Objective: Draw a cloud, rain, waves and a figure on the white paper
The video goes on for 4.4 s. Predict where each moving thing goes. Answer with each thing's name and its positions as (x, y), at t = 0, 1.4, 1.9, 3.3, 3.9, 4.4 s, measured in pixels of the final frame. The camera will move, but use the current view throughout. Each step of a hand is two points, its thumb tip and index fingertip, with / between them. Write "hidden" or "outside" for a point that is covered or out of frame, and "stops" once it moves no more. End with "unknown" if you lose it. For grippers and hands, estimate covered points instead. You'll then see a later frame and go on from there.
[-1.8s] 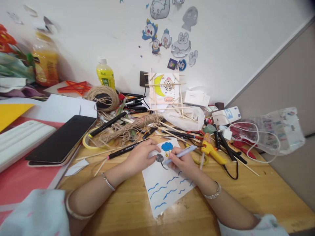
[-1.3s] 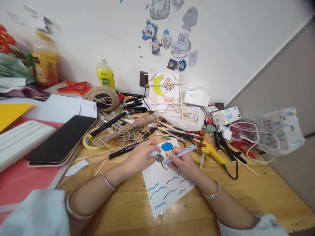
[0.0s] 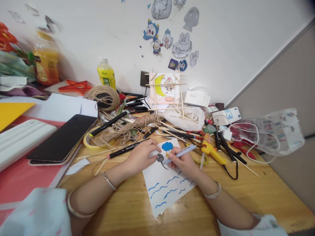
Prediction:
light blue pen: (180, 155) (191, 155) (196, 156) (178, 162) stops
left hand: (154, 155)/(161, 154) (153, 146)/(154, 133) (150, 152)/(157, 145) (154, 160)/(161, 148) stops
right hand: (166, 154)/(171, 160) (184, 141)/(178, 136) (181, 145)/(177, 145) (162, 160)/(169, 168) stops

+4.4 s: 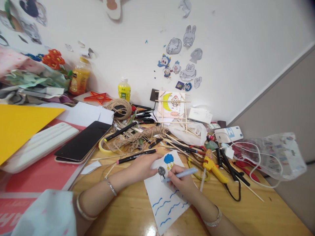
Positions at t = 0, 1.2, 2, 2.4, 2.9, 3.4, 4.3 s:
light blue pen: (181, 175) (182, 176) (189, 172) (185, 170) stops
right hand: (166, 171)/(172, 181) (167, 174)/(173, 182) (170, 166)/(172, 169) (169, 166)/(176, 176) (169, 165)/(176, 177) (170, 165)/(176, 177) (171, 167)/(178, 177)

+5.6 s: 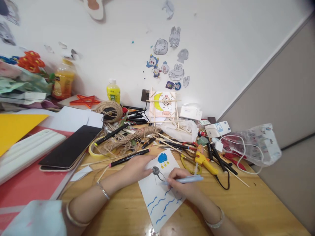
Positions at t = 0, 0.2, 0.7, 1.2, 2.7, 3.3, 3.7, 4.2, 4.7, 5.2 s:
light blue pen: (183, 181) (182, 181) (181, 183) (181, 183) (181, 183) (180, 184) (181, 184) (180, 184) (187, 176) (186, 176)
right hand: (166, 179)/(170, 185) (163, 179)/(169, 188) (164, 181)/(168, 189) (164, 180)/(169, 187) (165, 182)/(168, 188) (165, 183)/(170, 189) (165, 183)/(170, 190) (164, 185)/(171, 191) (172, 175)/(176, 181) (171, 174)/(176, 181)

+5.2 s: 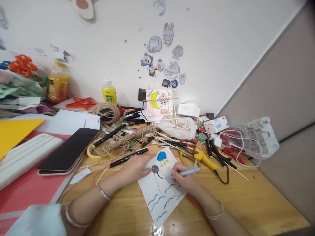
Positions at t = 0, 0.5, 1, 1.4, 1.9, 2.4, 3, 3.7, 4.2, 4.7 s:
light blue pen: (185, 173) (185, 173) (185, 174) (185, 174) (185, 174) (176, 172) (177, 173) (177, 174) (178, 173) (179, 170)
white paper with cloud and waves drawing: (162, 187) (162, 187) (162, 187) (162, 187) (163, 189) (165, 193) stops
left hand: (150, 168)/(158, 157) (150, 168)/(157, 158) (150, 168)/(158, 157) (150, 168)/(157, 158) (152, 167)/(158, 161) (154, 172)/(159, 166) stops
right hand: (170, 171)/(175, 178) (170, 171)/(175, 178) (172, 174)/(177, 179) (173, 175)/(178, 180) (171, 168)/(170, 165) (163, 171)/(167, 178) (163, 172)/(168, 181) (162, 173)/(168, 181) (165, 170)/(171, 178) (166, 168)/(172, 176)

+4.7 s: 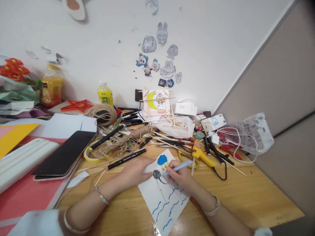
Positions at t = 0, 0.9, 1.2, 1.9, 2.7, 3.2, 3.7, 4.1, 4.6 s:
light blue pen: (177, 168) (179, 168) (187, 161) (175, 175) (188, 162) (176, 175) (186, 165) (176, 171) (174, 174)
white paper with cloud and waves drawing: (164, 193) (164, 193) (164, 189) (163, 188) (161, 184) (161, 184) (160, 189) stops
left hand: (152, 173)/(158, 165) (153, 171)/(157, 166) (152, 163)/(156, 157) (146, 166)/(154, 160) (144, 162)/(152, 154) (145, 164)/(152, 156) (148, 166)/(155, 162) stops
right hand: (164, 167)/(170, 175) (166, 167)/(173, 174) (175, 156)/(176, 163) (163, 174)/(166, 182) (176, 157)/(174, 159) (163, 172)/(170, 181) (172, 159)/(171, 162) (164, 170)/(168, 178) (163, 175)/(169, 183)

